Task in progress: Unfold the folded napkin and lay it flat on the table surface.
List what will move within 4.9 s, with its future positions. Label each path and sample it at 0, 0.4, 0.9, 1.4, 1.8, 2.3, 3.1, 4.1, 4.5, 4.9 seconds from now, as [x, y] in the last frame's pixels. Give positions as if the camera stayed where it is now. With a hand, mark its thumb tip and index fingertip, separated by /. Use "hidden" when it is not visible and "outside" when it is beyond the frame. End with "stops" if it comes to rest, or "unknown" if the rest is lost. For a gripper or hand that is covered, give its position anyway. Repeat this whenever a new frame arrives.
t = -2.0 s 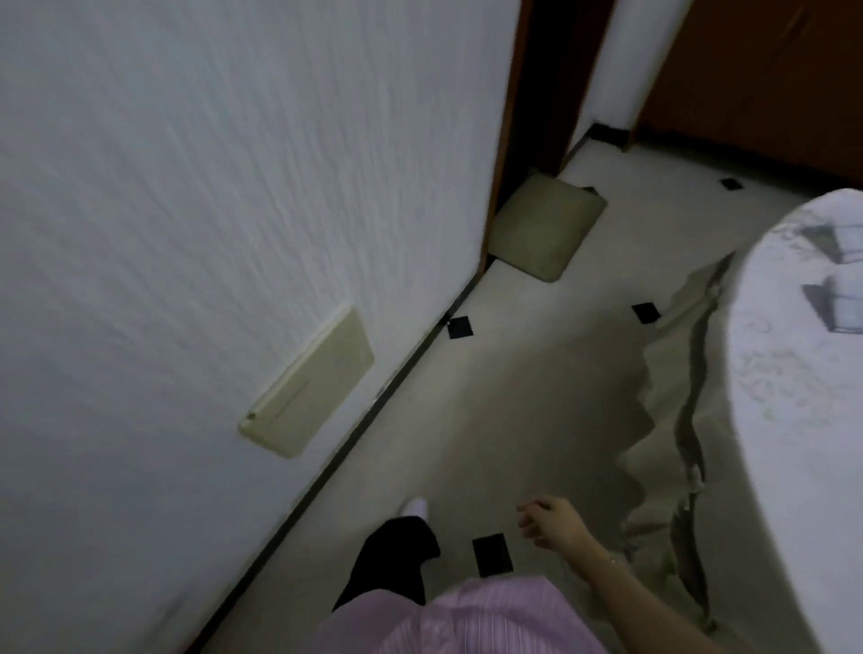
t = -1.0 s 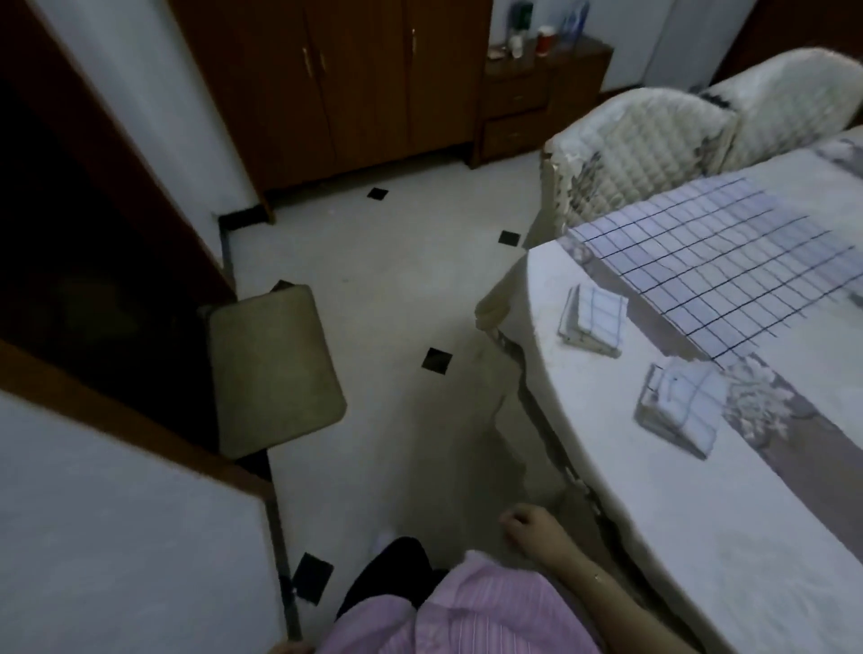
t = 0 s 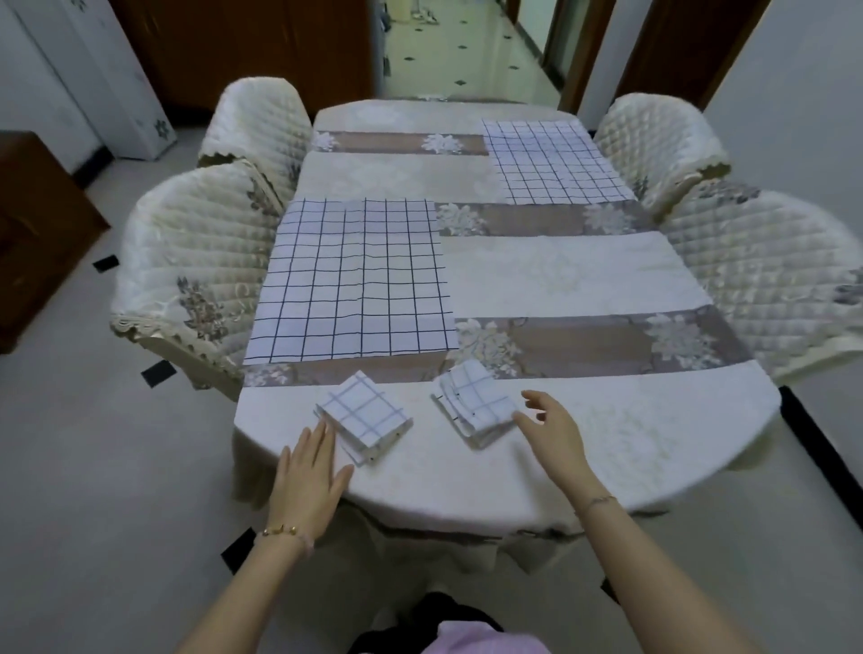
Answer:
white grid-patterned napkin: [475, 401] [469, 408] [451, 410] [425, 406] [424, 410] [434, 386] [454, 401] [455, 451] [475, 446] [499, 454]
left hand: [346, 455]/[326, 416] [350, 457]/[327, 416] [406, 417]/[399, 405] [416, 419]/[430, 421] [427, 411]/[424, 407] [398, 398]/[400, 388] [454, 397]/[454, 406] [412, 424]/[424, 414] [445, 416]/[430, 390] [511, 426]/[503, 413]
right hand: [516, 411]/[521, 395] [497, 420]/[503, 418] [476, 424]/[470, 419] [427, 455]/[426, 421] [444, 417]/[442, 430] [499, 419]/[507, 405] [470, 373]/[449, 378] [513, 401]/[483, 406] [503, 418]/[496, 411] [497, 416]/[476, 418]

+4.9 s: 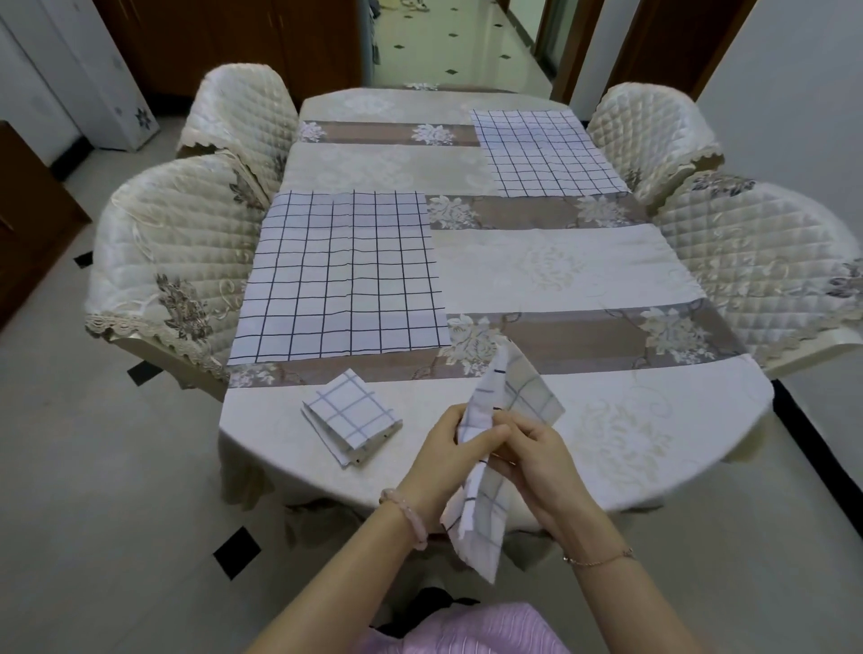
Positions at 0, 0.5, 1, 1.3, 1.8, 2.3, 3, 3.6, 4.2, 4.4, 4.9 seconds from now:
white grid-patterned napkin: [492, 456] [467, 466] [464, 438] [454, 426] [472, 419] [481, 411] [445, 431] [454, 479] [571, 515] [679, 575] outside
left hand: [504, 427]/[496, 413] [455, 408]/[482, 416] [447, 403]/[468, 418] [344, 385]/[361, 395] [386, 460]/[385, 453] [423, 428]/[428, 425] [280, 323]/[271, 331] [311, 413]/[308, 412] [445, 371]/[442, 388] [550, 418]/[539, 432] [810, 557]/[818, 571]
right hand: [490, 417]/[468, 419] [475, 407]/[473, 394] [480, 403]/[477, 411] [543, 395]/[537, 398] [570, 393]/[562, 399] [424, 441]/[419, 428] [594, 339]/[592, 351] [606, 438]/[608, 447] [832, 604]/[807, 592] outside outside

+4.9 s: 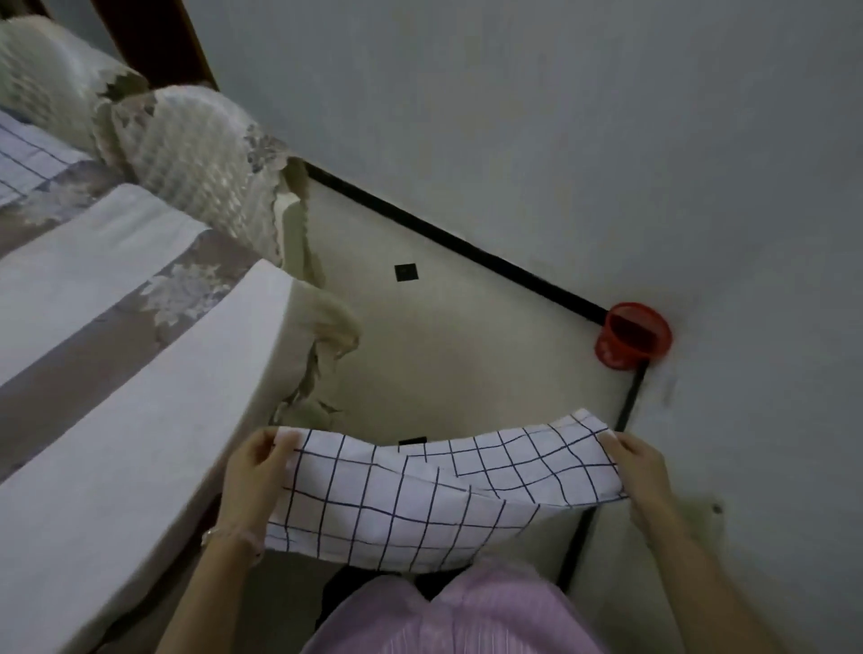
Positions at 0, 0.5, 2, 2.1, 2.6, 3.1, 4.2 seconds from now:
white grid-patterned napkin: [438, 492] [504, 370] [133, 201] [120, 229] [115, 357] [140, 365] [122, 395]
left hand: [299, 430]/[308, 436] [403, 262]/[407, 270] outside outside [77, 325]/[91, 335] [125, 326]/[126, 344] [165, 263]/[149, 277]
right hand: [601, 436]/[596, 441] [631, 269]/[625, 271] outside outside outside outside [45, 225]/[29, 233]

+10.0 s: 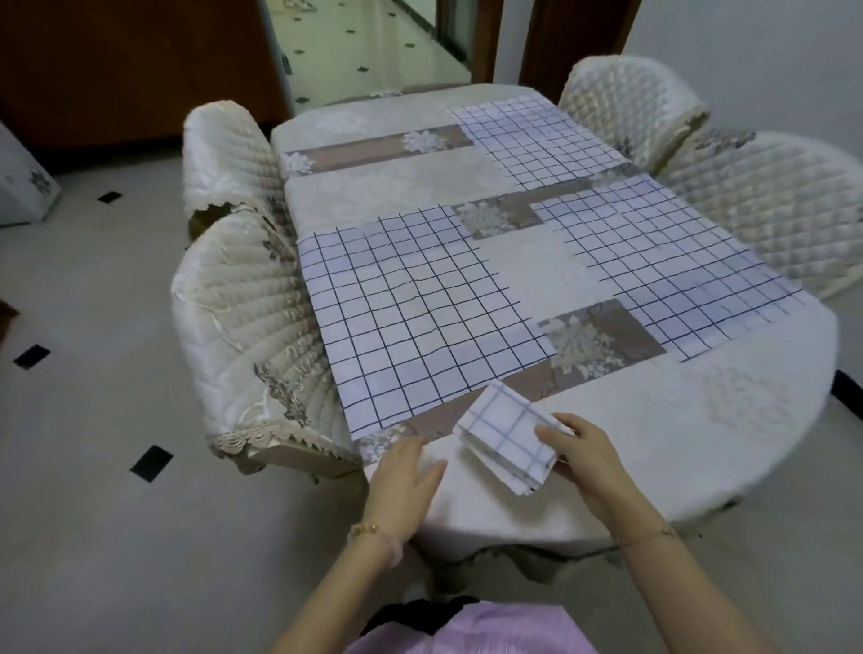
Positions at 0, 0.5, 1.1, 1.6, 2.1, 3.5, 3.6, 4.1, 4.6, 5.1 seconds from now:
white grid-patterned napkin: [511, 434] [479, 438] [474, 409] [478, 422] [453, 441] [491, 414] [491, 423] [493, 441] [511, 463] [506, 468]
left hand: [442, 454]/[437, 438] [449, 415]/[461, 410] [474, 410]/[479, 409] [425, 395]/[430, 399] [409, 393]/[413, 396] [498, 430]/[516, 427] [477, 419]/[497, 432] [409, 377]/[421, 395] [440, 457]/[440, 459] [460, 447]/[460, 440]
right hand: [537, 431]/[531, 426] [514, 438]/[522, 413] [472, 426]/[472, 399] [533, 399]/[521, 405] [513, 427]/[498, 440] [502, 422]/[495, 425] [511, 425]/[504, 426] [574, 408]/[568, 416] [582, 408]/[574, 411] [527, 431]/[530, 400]

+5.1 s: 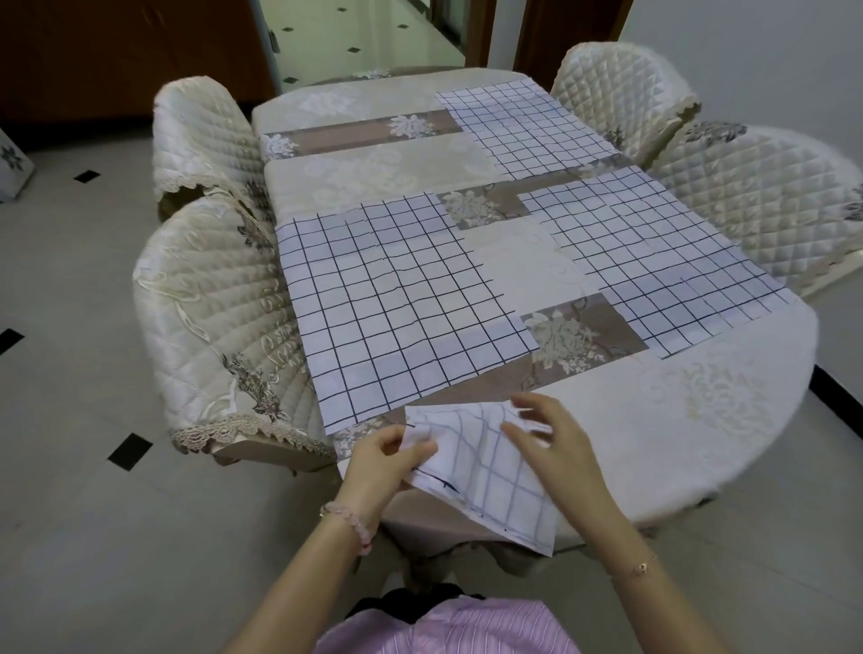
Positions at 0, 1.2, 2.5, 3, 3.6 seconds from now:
white grid-patterned napkin: [479, 467] [484, 430] [501, 415] [482, 404] [413, 384]
left hand: [434, 444]/[434, 437] [424, 385]/[431, 372] [492, 340]/[489, 325] [513, 356]/[492, 348] [250, 326]/[269, 340]
right hand: [502, 429]/[506, 397] [511, 375]/[500, 380] [572, 280]/[565, 293] [505, 325]/[522, 333] [559, 320]/[553, 325]

